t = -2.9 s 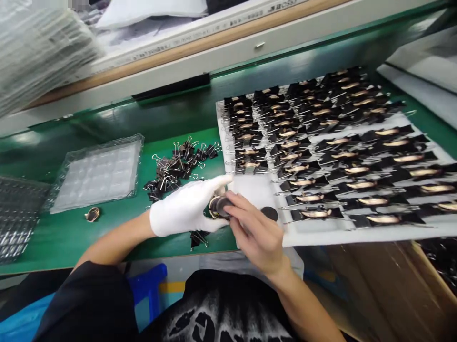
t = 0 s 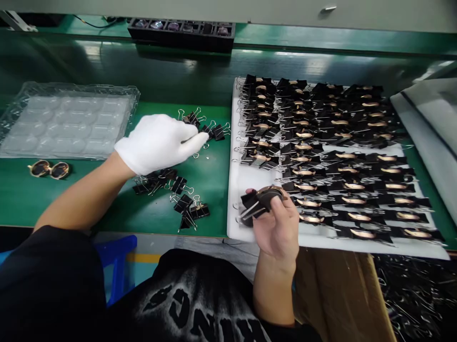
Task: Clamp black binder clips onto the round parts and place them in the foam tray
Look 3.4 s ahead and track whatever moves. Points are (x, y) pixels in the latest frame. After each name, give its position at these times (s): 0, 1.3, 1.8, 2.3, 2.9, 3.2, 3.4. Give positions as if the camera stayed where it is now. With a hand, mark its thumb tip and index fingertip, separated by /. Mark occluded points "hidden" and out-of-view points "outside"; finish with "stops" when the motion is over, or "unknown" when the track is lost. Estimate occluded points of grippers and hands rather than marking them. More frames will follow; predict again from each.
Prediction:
round gold watch case: (270, 194) (238, 201) (250, 206) (249, 205) (251, 196) (260, 164) (266, 166)
black round disc: (271, 198) (238, 204) (249, 210) (250, 211) (252, 198) (259, 168) (265, 170)
black binder clip: (251, 201) (224, 212) hidden hidden (271, 202) (279, 167) (286, 169)
black binder clip: hidden (233, 184) (235, 195) (235, 200) (238, 191) (247, 163) (253, 166)
left hand: (202, 140)/(180, 155) (227, 188)/(197, 185) (221, 194)/(192, 190) (223, 202)/(205, 200) (239, 191)/(223, 198) (245, 173)/(237, 164) (252, 175)/(244, 165)
right hand: (269, 195)/(264, 194) (234, 202)/(229, 199) (234, 213)/(237, 214) (235, 213)/(247, 220) (266, 202)/(289, 178) (265, 215)/(267, 208) (264, 215)/(263, 211)

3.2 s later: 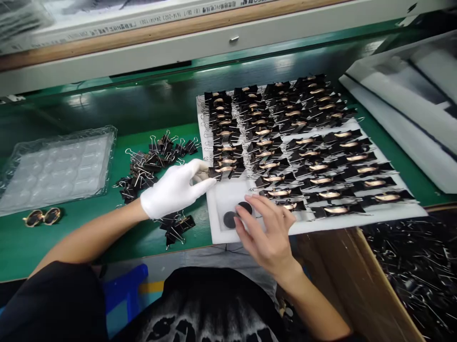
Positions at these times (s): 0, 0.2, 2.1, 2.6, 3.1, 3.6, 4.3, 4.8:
round gold watch case: (52, 216) (52, 216) (85, 222) (91, 218) (178, 210) (187, 202) (195, 198) (206, 197)
black round disc: (244, 208) (245, 210) (220, 232) (222, 226) (183, 209) (192, 200) (202, 200) (212, 199)
left hand: (213, 182)/(208, 175) (221, 181)/(215, 174) (98, 221)/(87, 212) (108, 223)/(96, 208) (196, 216)/(178, 195) (203, 213)/(189, 190) (190, 213)/(187, 191) (187, 204)/(167, 209)
right hand: (241, 216)/(237, 209) (241, 216)/(236, 213) (221, 231)/(221, 230) (228, 227)/(222, 224) (198, 219)/(179, 220) (206, 203)/(194, 200) (202, 200)/(202, 189) (209, 200)/(213, 192)

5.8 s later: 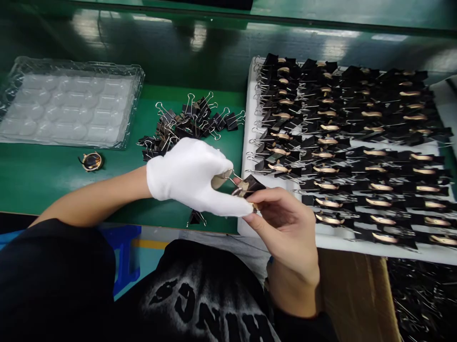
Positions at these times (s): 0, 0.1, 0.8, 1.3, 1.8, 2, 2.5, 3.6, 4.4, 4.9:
round gold watch case: (250, 200) (251, 202) (276, 190) (270, 195) (278, 191) (273, 194) (244, 205) (285, 185) (285, 168) (280, 197)
black round disc: (263, 198) (264, 198) (276, 194) (271, 200) (280, 196) (275, 199) (245, 210) (286, 190) (283, 173) (275, 203)
black binder clip: (250, 186) (252, 186) (255, 189) (251, 195) (300, 179) (296, 183) (263, 192) (314, 176) (308, 169) (301, 198)
black binder clip: hidden hidden hidden hidden (191, 181) (198, 185) (243, 180) (257, 174) (261, 174) (245, 189)
left hand: (243, 200)/(205, 182) (243, 199)/(206, 185) (237, 196)/(208, 189) (237, 204)/(207, 192) (190, 195)/(162, 187) (192, 195)/(174, 188) (238, 172)/(206, 181) (241, 184)/(214, 183) (246, 184)/(220, 189) (259, 169)/(253, 190)
right hand: (240, 211)/(246, 204) (240, 211)/(246, 205) (264, 193)/(271, 179) (261, 200)/(261, 185) (283, 194)/(287, 180) (280, 197)/(283, 183) (248, 207)/(245, 181) (287, 188)/(273, 169) (286, 171)/(286, 166) (273, 209)/(285, 174)

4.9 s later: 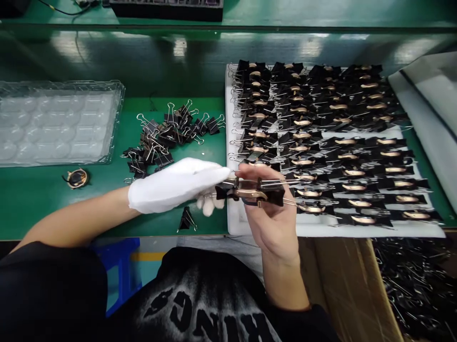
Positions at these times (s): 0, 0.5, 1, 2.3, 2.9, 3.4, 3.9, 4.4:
round gold watch case: (251, 194) (244, 202) (267, 182) (261, 185) stops
round gold watch case: (78, 179) (78, 179) (78, 179) (78, 179) (85, 181) (197, 183) (236, 188) (236, 191)
black round disc: (251, 199) (242, 205) (261, 185) hidden hidden hidden hidden hidden
black round disc: hidden hidden (273, 203) (242, 205) (228, 209) (220, 189) (238, 188) (237, 194)
black binder clip: (272, 193) (261, 206) (277, 181) hidden hidden hidden hidden hidden
black binder clip: (226, 190) (223, 195) (245, 182) hidden hidden hidden hidden hidden
left hand: (234, 170)/(234, 190) (229, 204)/(234, 193) (251, 184)/(245, 174) (194, 221)/(198, 198) (97, 180)/(80, 179) (198, 190)/(198, 178) (237, 192)/(247, 177) (213, 175)/(186, 184)
right hand: (248, 206)/(257, 172) (248, 217)/(259, 192) (264, 224)/(265, 218) (235, 204)/(236, 196) (229, 212)/(219, 202) (230, 200)/(218, 181) (233, 196)/(241, 173) (234, 196)/(236, 186)

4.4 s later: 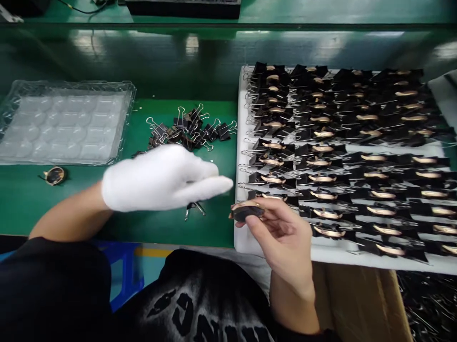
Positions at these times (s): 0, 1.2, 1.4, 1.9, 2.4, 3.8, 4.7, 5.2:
round gold watch case: (247, 210) (263, 212) (265, 209) (282, 207) (285, 210) (251, 229) (220, 208) (195, 208)
black round disc: (248, 214) (264, 216) (266, 213) (283, 212) (286, 214) (251, 234) (218, 211) (191, 211)
black binder clip: hidden (252, 190) (249, 191) (251, 192) (257, 208) (236, 240) hidden hidden
black binder clip: hidden hidden hidden hidden hidden (238, 208) (224, 193) (204, 190)
left hand: (223, 191)/(193, 196) (247, 211)/(217, 199) (247, 214)/(203, 208) (234, 208)/(203, 207) (238, 227)/(213, 221) (232, 215)/(202, 203) (228, 160)/(224, 178) (215, 149)/(203, 177)
right hand: (244, 215)/(248, 205) (258, 220)/(258, 206) (260, 214)/(261, 207) (277, 212)/(279, 201) (276, 213)/(279, 206) (239, 234)/(234, 226) (218, 215)/(213, 202) (190, 215)/(186, 200)

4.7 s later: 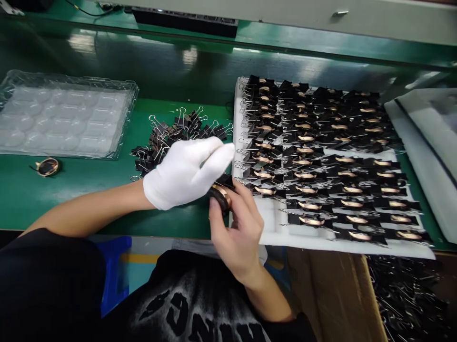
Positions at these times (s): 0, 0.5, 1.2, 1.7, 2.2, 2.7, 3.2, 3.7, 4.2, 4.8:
round gold watch case: (220, 195) (197, 195) (203, 198) (202, 201) (192, 204) (204, 198) (202, 199) (209, 199) (248, 199) (249, 204)
black round disc: (218, 198) (194, 197) (200, 200) (200, 204) (189, 207) (202, 201) (200, 201) (208, 202) (248, 203) (250, 208)
black binder clip: hidden hidden hidden hidden (181, 201) (196, 206) (194, 205) (217, 210) (259, 209) (262, 215)
black binder clip: (224, 181) (206, 179) (209, 184) (211, 187) (203, 192) (197, 186) (198, 190) (204, 186) (236, 187) (237, 194)
left hand: (229, 149)/(223, 169) (217, 142)/(205, 167) (225, 151)/(206, 171) (231, 155)/(202, 172) (222, 161)/(196, 164) (217, 139)/(185, 154) (218, 145)/(195, 167) (211, 145)/(203, 163) (248, 195)/(244, 191) (250, 200)/(244, 199)
right hand: (217, 202)/(213, 189) (193, 201)/(189, 188) (195, 203)/(189, 197) (200, 203)/(191, 197) (191, 211)/(182, 199) (197, 198)/(199, 207) (192, 196)/(201, 211) (206, 212)/(213, 184) (267, 200)/(252, 201) (266, 199)/(258, 215)

